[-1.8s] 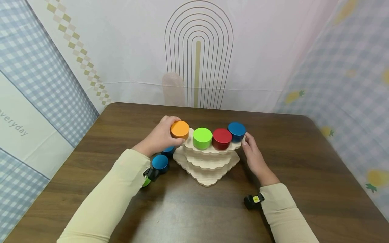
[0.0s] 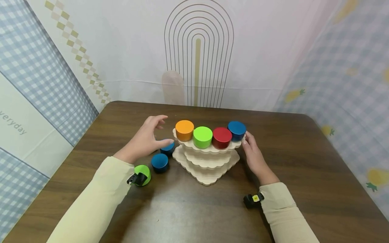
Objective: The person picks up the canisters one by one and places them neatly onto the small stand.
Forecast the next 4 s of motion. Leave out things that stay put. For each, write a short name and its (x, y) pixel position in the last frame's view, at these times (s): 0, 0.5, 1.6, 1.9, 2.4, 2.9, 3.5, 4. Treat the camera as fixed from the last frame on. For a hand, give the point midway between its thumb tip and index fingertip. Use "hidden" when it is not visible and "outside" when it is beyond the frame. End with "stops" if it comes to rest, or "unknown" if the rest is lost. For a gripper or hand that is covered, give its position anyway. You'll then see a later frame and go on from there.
lime green canister: (142, 175) (142, 175) (142, 175) (142, 175) (142, 175) (139, 174) (142, 166) (155, 164)
left hand: (172, 129) (159, 136) (146, 164) (146, 170) (145, 176) (144, 176) (146, 167) (158, 164)

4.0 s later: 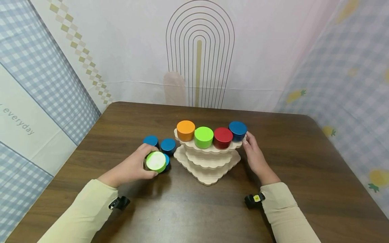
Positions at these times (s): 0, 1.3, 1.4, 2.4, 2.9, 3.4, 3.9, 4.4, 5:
lime green canister: (156, 163) (178, 157) (179, 156) (190, 153) stops
left hand: (160, 164) (181, 157) (183, 157) (193, 154) (197, 152) (195, 153) (182, 149) (160, 137) (150, 135)

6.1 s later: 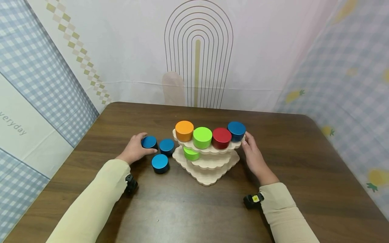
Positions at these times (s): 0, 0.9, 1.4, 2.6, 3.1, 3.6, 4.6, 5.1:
blue canister: (150, 144) (149, 144) (146, 142) (156, 136) (169, 145) (184, 159) (208, 170) (214, 164)
left hand: (152, 141) (151, 143) (148, 141) (159, 135) (173, 145) (188, 158) (211, 169) (212, 166)

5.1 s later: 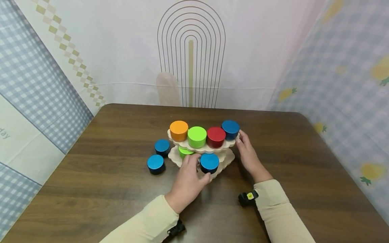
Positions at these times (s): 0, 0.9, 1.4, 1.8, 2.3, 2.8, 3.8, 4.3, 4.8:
blue canister: (209, 163) (214, 158) (217, 156) stops
left hand: (207, 165) (213, 160) (215, 159) (215, 161) (198, 160) (176, 155) (160, 157) (159, 161) (159, 163)

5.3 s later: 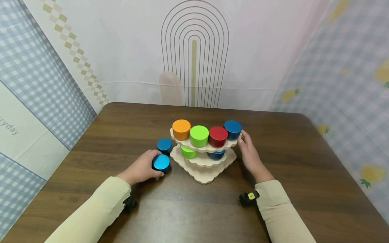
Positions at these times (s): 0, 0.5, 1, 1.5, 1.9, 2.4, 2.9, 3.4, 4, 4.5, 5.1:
blue canister: (161, 164) (170, 162) (175, 160) (180, 157) stops
left hand: (164, 164) (172, 160) (177, 159) (183, 157) (184, 157) (185, 156) (176, 157) (167, 149) (164, 143) (166, 143) (168, 145)

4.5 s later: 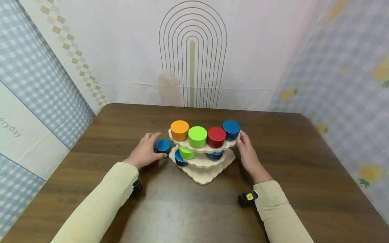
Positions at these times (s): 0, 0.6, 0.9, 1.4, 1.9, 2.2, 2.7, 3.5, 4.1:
blue canister: (163, 147) (163, 147) (163, 147) (162, 147) (158, 147) (160, 150) (166, 158) (183, 172) (191, 175)
left hand: (165, 144) (167, 145) (167, 146) (165, 147) (161, 147) (163, 150) (169, 158) (185, 172) (193, 174)

